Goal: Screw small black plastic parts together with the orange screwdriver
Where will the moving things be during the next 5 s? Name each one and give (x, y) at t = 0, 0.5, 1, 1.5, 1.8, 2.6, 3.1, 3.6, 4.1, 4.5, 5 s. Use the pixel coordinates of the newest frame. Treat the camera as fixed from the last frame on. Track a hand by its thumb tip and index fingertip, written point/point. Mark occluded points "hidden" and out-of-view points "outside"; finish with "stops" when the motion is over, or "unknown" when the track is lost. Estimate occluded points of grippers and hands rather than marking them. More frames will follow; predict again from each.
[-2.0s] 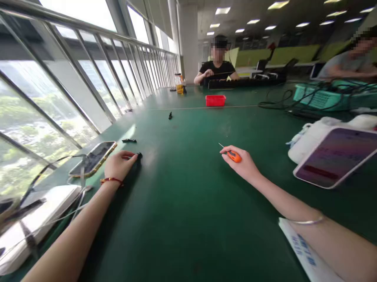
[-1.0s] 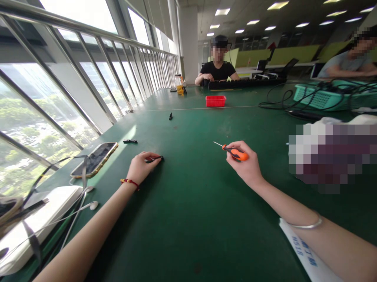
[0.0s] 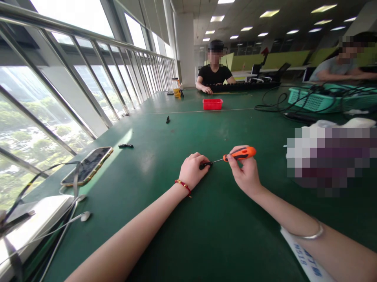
orange and black screwdriver: (234, 156) (237, 160) (237, 160) (236, 159) (240, 164) (237, 154) stops
right hand: (228, 157)/(230, 157) (227, 159)/(236, 153) (226, 159)/(232, 155) (227, 161)/(234, 153) (228, 158)/(231, 158) (226, 158)/(237, 152) (229, 160)/(236, 154) (227, 160)/(236, 150) stops

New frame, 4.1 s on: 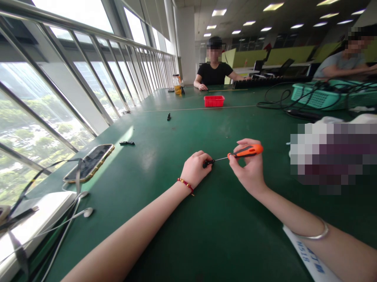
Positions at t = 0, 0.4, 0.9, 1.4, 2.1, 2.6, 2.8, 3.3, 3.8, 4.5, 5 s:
orange and black screwdriver: (239, 154) (239, 155) (239, 153) (239, 154) (242, 160) (240, 162) (243, 160) (239, 163) (239, 162) (237, 153) (236, 157)
right hand: (230, 157)/(240, 146) (228, 156)/(236, 147) (229, 157)/(238, 147) (230, 156)/(240, 146) (233, 152)/(237, 150) (231, 153)/(233, 154) (235, 151)/(236, 156) (230, 155)/(231, 162) (230, 155)/(231, 162) (226, 157)/(237, 148) (226, 158)/(237, 149)

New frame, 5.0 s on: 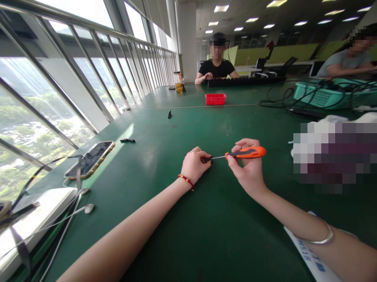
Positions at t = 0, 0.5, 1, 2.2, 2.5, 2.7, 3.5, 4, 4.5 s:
left hand: (208, 162)/(212, 159) (208, 162)/(212, 159) (208, 162)/(212, 159) (203, 155)/(209, 157) (204, 158)/(210, 158) (205, 157)/(210, 158) (211, 162)/(213, 161) stops
right hand: (228, 156)/(239, 147) (228, 154)/(237, 145) (230, 153)/(233, 149) (234, 150)/(234, 155) (236, 149)/(236, 154) (236, 149)/(236, 155) (233, 151)/(244, 144) stops

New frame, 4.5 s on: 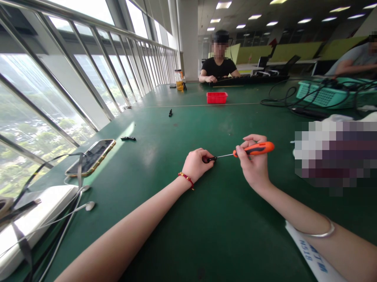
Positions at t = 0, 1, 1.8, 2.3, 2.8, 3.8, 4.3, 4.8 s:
orange and black screwdriver: (246, 151) (241, 154) (243, 157) (237, 154) (232, 131) (229, 134) (230, 135) (231, 137)
right hand: (235, 149)/(244, 143) (235, 152)/(239, 153) (232, 152)/(240, 150) (228, 148)/(238, 145) (228, 105)/(238, 121) (227, 119)/(229, 120) (229, 129)/(229, 128) (230, 125)/(231, 130)

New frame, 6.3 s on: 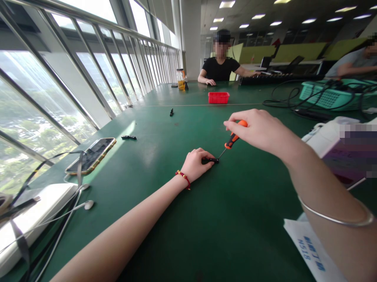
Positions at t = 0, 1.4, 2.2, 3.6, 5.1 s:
orange and black screwdriver: (233, 139) (233, 138) (232, 138) (223, 140) (222, 140)
right hand: (228, 126)/(231, 131) (230, 128)/(230, 126) (227, 126)/(232, 131) (219, 127)/(224, 133) (218, 128)/(222, 129)

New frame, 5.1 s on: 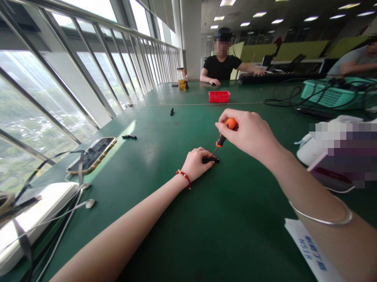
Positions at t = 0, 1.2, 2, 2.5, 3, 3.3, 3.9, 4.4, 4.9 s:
orange and black screwdriver: (222, 139) (222, 138) (218, 138) (232, 128) (212, 145) (213, 150) (216, 150) (215, 150) (218, 150)
left hand: (213, 163)/(215, 160) (213, 163)/(216, 161) (213, 163)/(215, 160) (212, 162)/(214, 161) (208, 157)/(209, 154) (211, 158)/(211, 156) (213, 151)/(214, 160) (214, 158)/(216, 165) (216, 156)/(216, 156)
right hand: (218, 127)/(223, 128) (216, 129)/(221, 127) (214, 132)/(218, 129) (235, 117)/(234, 123) (219, 154)/(211, 149) (215, 158)/(210, 153) (217, 160)/(215, 157) (216, 161)/(213, 158) (219, 160)/(217, 157)

